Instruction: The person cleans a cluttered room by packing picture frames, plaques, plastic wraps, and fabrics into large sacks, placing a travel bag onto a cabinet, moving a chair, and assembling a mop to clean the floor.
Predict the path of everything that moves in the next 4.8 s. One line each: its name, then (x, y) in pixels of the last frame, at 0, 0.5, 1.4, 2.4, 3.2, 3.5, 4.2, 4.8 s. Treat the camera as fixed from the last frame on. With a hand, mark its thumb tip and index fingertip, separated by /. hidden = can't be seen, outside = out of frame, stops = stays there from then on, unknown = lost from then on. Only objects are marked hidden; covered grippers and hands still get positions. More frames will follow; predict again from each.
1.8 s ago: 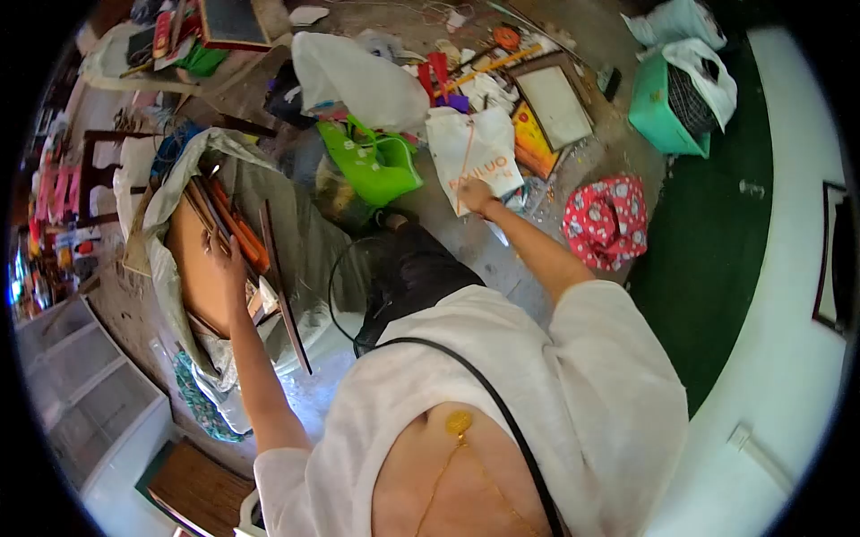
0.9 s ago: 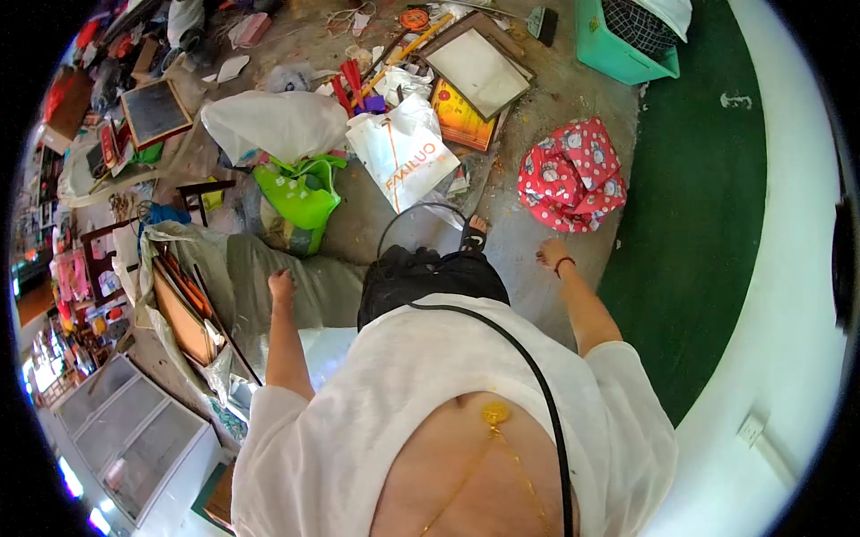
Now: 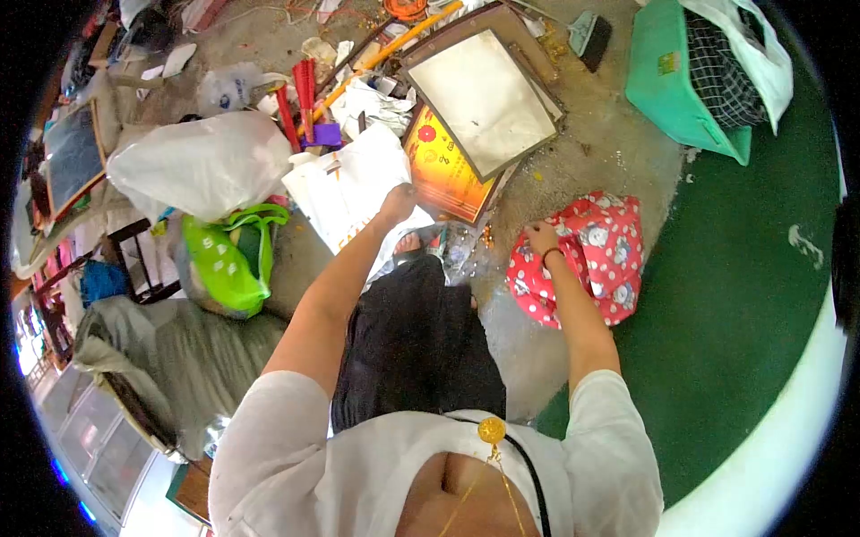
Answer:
stack of picture frames: (480, 110) (472, 125) (458, 135) (498, 118) (493, 121) (503, 119) (512, 122) (516, 144)
left hand: (419, 195)/(413, 190) (398, 173)/(390, 160) (412, 155)/(396, 145) (446, 111)/(437, 96) (404, 129)/(398, 122) (407, 116)/(417, 120) (427, 104)/(423, 102) (471, 145)/(471, 154)
right hand: (529, 227)/(530, 228) (513, 150)/(521, 157) (495, 180)/(507, 176) (505, 170)/(510, 174) (512, 160)/(510, 160) (538, 155)/(535, 153) (536, 163)/(536, 162) (542, 189)/(538, 188)

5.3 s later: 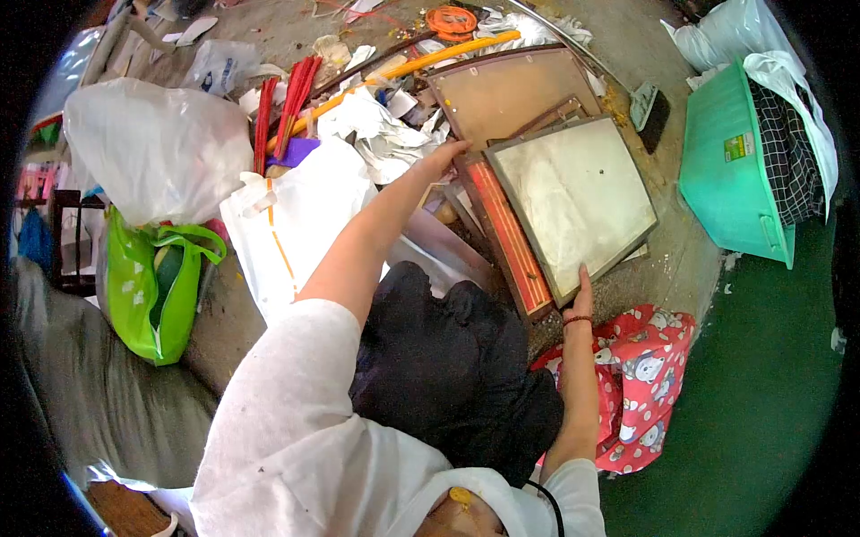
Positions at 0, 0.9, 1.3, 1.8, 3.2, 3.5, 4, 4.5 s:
stack of picture frames: (556, 199) (552, 222) (545, 229) (554, 228) (529, 180) (591, 232) hidden hidden
left hand: (470, 139)/(473, 147) (442, 246)/(446, 249) (421, 193)/(422, 197) (511, 174)/(490, 180) (487, 122)/(484, 129) (508, 164)/(468, 160) unknown
right hand: (583, 266)/(575, 267) (599, 299)/(587, 292) (572, 302)/(562, 297) (569, 305)/(562, 297) (585, 253)/(571, 250) (651, 356)/(633, 340) unknown

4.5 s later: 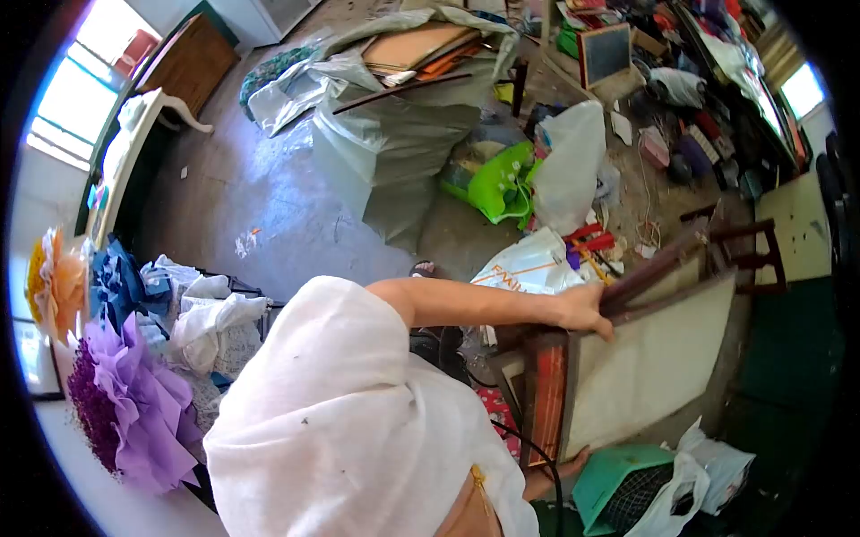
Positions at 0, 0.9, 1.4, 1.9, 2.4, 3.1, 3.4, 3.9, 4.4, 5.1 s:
stack of picture frames: (632, 360) (436, 43) (449, 38) outside outside outside outside outside outside outside
large grey-green woven sack: (390, 134) (390, 134) (390, 134) (390, 134) (343, 32) (336, 21) (368, 25) outside (451, 7) (471, 20)
left hand: (609, 338)/(601, 299) (358, 33)/(363, 43) (374, 33)/(376, 45) (351, 26)/(350, 35) (365, 31)/(367, 27) (357, 1)/outside (402, 19)/(413, 10) outside outside outside
right hand: (591, 448)/(586, 434) (468, 56)/(470, 75) (470, 56)/(471, 77) (447, 46)/(445, 55) (418, 52)/(420, 63) (420, 71)/(425, 80) (418, 70)/(425, 80) (408, 58)/(418, 67) (399, 40)/(410, 51) (398, 37)/(415, 54)

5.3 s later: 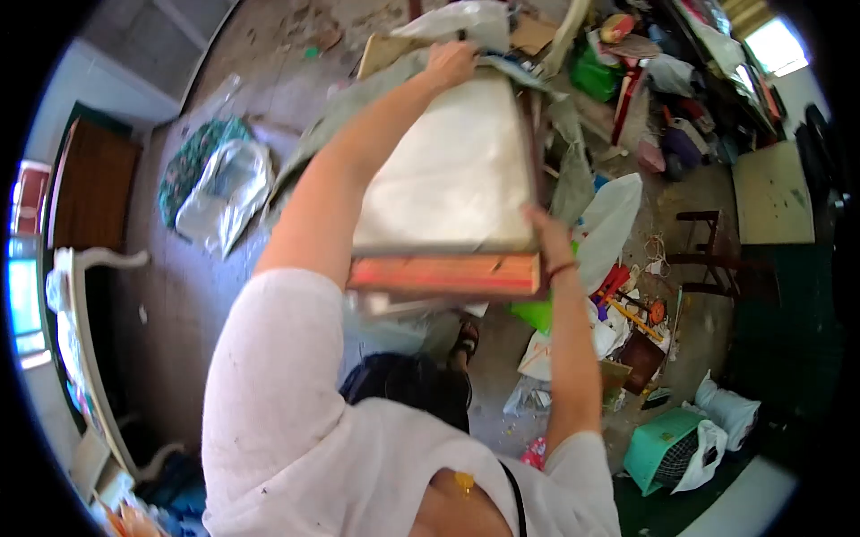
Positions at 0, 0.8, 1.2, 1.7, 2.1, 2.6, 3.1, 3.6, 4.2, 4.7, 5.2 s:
stack of picture frames: (446, 185) (448, 196) (445, 195) (420, 185) (429, 184) (437, 172) (437, 172) (437, 172) (437, 172) (437, 172) (446, 183)
large grey-green woven sack: (554, 148) (337, 292) (362, 333) (375, 302) (406, 337) (438, 314) (494, 331) (482, 334) (392, 305) (335, 259) (319, 296)
left hand: (477, 59)/(475, 55) (362, 288)/(354, 258) (353, 325)/(343, 320) (379, 334)/(380, 325) (422, 391)/(430, 381) (448, 389)/(451, 379) (439, 427)/(443, 431) (451, 435)/(439, 417) (289, 266)/(268, 265) (276, 292)/(283, 286) (203, 253)/(213, 239)
right hand: (527, 208)/(526, 214) (517, 290)/(492, 288) (505, 286)/(483, 279) (456, 286)/(456, 281) (498, 300)/(504, 277) (544, 287)/(545, 292) (732, 307)/(713, 318) (692, 309)/(675, 323) (522, 382)/(562, 355) (262, 231)/(266, 206) (332, 249)/(317, 233)

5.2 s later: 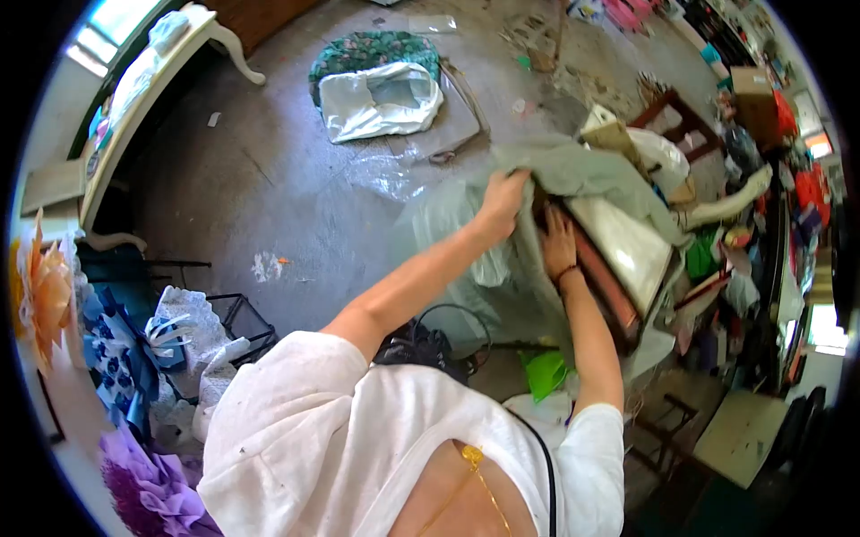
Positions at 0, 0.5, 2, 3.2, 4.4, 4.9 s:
stack of picture frames: (618, 260) (627, 274) (668, 267) (668, 267) hidden hidden
large grey-green woven sack: (524, 262) (557, 283) (587, 314) (575, 415) (521, 237) (521, 237)
left hand: (524, 169)/(527, 166) (549, 145)/(557, 152) (576, 65)/(579, 80) (587, 405)/(600, 388) (577, 449)/(573, 445) (539, 463)/(536, 463)
right hand: (543, 239)/(539, 220) (566, 277)/(566, 261) (684, 418)/(682, 416) (484, 485)/(479, 484) (530, 488)/(524, 489) (543, 467)/(544, 466)

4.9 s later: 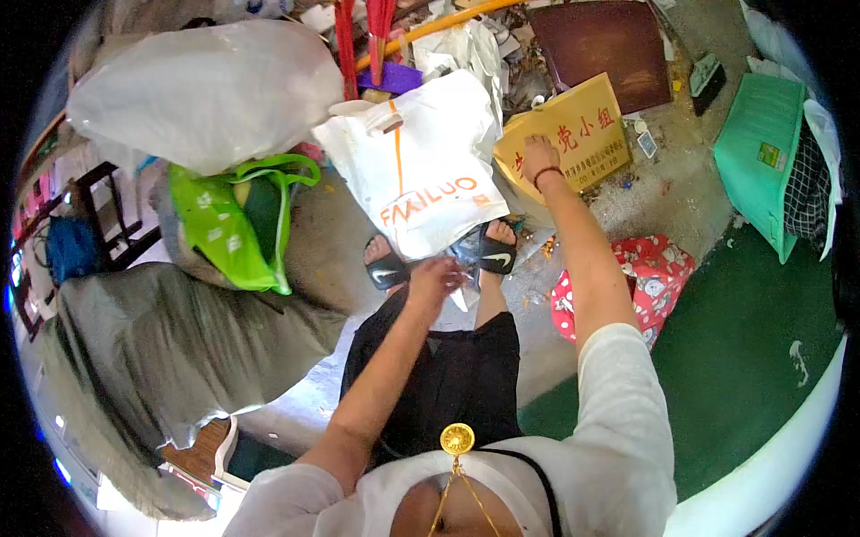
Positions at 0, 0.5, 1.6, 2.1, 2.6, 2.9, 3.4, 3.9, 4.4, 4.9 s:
gold plaque with red lettering: (567, 140) (575, 157) (441, 182) (434, 174) (431, 167) (431, 165) (450, 170) (537, 319) outside outside
dark red-brown wooden plaque: (601, 54) (601, 54) (601, 63) (600, 60) (597, 54) (600, 49) (632, 96) (566, 305) hidden hidden
left hand: (450, 261)/(456, 260) (459, 258)/(464, 258) (420, 225)/(422, 225) (405, 211)/(408, 216) (402, 200)/(406, 204) (402, 195)/(404, 196) (422, 229)/(423, 237) unknown
right hand: (530, 157)/(530, 145) (538, 128)/(532, 117) (590, 122)/(587, 117) (585, 111)/(578, 116) (592, 94)/(583, 100) (600, 91)/(589, 92) (679, 132)/(671, 127) (641, 427)/(646, 416) unknown

